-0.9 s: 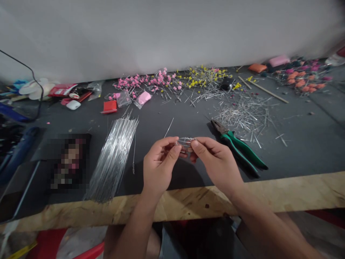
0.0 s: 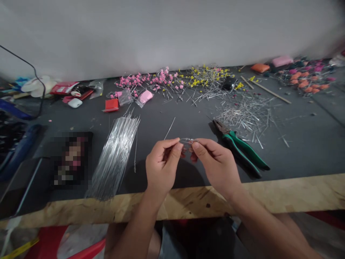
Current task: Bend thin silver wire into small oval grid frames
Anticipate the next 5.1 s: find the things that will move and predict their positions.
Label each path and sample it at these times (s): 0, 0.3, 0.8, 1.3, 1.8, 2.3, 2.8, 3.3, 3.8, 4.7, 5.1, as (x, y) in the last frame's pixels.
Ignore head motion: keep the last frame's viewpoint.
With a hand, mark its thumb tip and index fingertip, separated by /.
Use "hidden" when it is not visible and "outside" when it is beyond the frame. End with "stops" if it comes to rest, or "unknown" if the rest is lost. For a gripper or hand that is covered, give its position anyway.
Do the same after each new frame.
small silver wire grid frame: (187, 142) (186, 143) (187, 145) (195, 147) (199, 144) (195, 141) (193, 143) (194, 144) (195, 144) (193, 145) (192, 146)
left hand: (181, 147)/(179, 141) (180, 146)/(178, 142) (180, 145)/(178, 147) (185, 153)/(191, 152) (189, 151)/(189, 144) (188, 149)/(186, 142) (184, 146)/(180, 139) (186, 147)/(179, 140) (186, 146)/(180, 140) (185, 147)/(180, 138) (185, 150)/(180, 136)
right hand: (194, 145)/(188, 148) (194, 146)/(187, 149) (192, 149)/(185, 151) (201, 149)/(192, 137) (196, 147)/(194, 136) (196, 141)/(190, 147) (192, 146)/(187, 146) (193, 146)/(188, 148) (194, 146)/(190, 149) (194, 146)/(191, 150) (194, 147)/(191, 152)

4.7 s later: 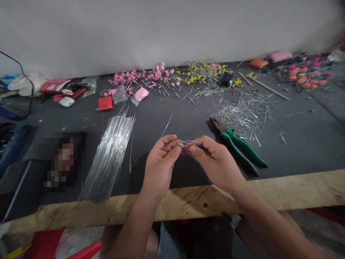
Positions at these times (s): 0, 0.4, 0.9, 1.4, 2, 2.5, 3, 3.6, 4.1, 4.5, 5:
small silver wire grid frame: (189, 145) (188, 146) (186, 148) (187, 147) (191, 148) (190, 145) (186, 142) (188, 140) (191, 144) (183, 144) (180, 148)
left hand: (181, 147)/(175, 138) (181, 150)/(176, 136) (182, 151)/(175, 138) (181, 150)/(172, 138) (183, 154)/(178, 144) (185, 149)/(186, 147) (181, 145)/(180, 141) (183, 147)/(179, 139) (185, 153)/(180, 143) (181, 145)/(179, 142) (178, 147)/(175, 146)
right hand: (191, 146)/(187, 150) (190, 147)/(187, 152) (188, 150)/(184, 153) (189, 147)/(186, 152) (192, 149)/(192, 155) (193, 147)/(189, 146) (194, 141)/(192, 142) (195, 139)/(195, 143) (199, 142)/(199, 147) (191, 148)/(188, 148) (187, 151)/(184, 151)

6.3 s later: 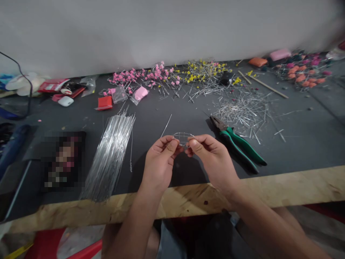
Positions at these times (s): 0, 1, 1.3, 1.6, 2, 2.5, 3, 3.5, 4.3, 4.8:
small silver wire grid frame: (182, 140) (180, 140) (179, 142) (177, 142) (177, 143) (177, 144) (176, 144) (175, 143) (177, 146) (177, 146)
left hand: (178, 141)/(174, 140) (181, 143)/(175, 132) (182, 145)/(179, 135) (182, 143)/(179, 137) (182, 145)/(179, 138) (181, 145)/(179, 140) (181, 145)/(179, 140) (182, 146)/(177, 141) (185, 149)/(182, 144) (184, 149)/(181, 144)

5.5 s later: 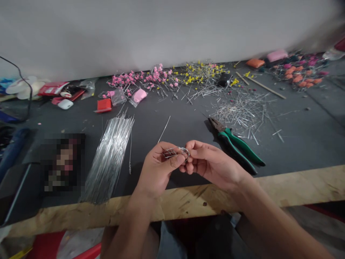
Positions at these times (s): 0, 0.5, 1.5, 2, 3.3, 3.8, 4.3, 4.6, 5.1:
small silver wire grid frame: (177, 153) (181, 161) (175, 149) stops
left hand: (187, 157)/(179, 154) (190, 168)/(180, 162) (184, 149)/(180, 147) stops
right hand: (188, 152)/(189, 155) (192, 166)/(193, 161) (185, 147)/(182, 147) (185, 147)/(182, 148) (186, 148)/(182, 156) (187, 148)/(183, 157) (186, 149)/(181, 156) (186, 151)/(180, 157) (185, 152)/(180, 157)

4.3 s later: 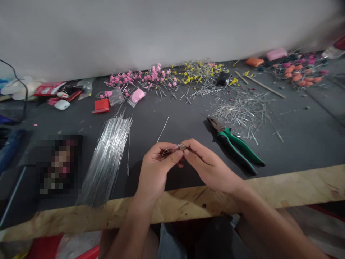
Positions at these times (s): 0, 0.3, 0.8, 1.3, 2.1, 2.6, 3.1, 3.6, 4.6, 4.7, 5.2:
small silver wire grid frame: (173, 150) (173, 150) (173, 150) (173, 150) (175, 150) (174, 150) (173, 147) (176, 154) (177, 145) stops
left hand: (183, 153)/(178, 149) (182, 153)/(176, 149) (183, 152)/(176, 150) (182, 153)/(175, 152) (184, 152)/(180, 149) (183, 153)/(180, 150) (180, 148)/(177, 146) (184, 157)/(185, 156) (182, 146)/(183, 146) stops
right hand: (185, 151)/(179, 158) (184, 152)/(179, 158) (183, 154)/(178, 158) (183, 154)/(179, 160) (183, 149)/(183, 157) (183, 150)/(182, 155) (183, 150)/(181, 154) (184, 154)/(182, 152) stops

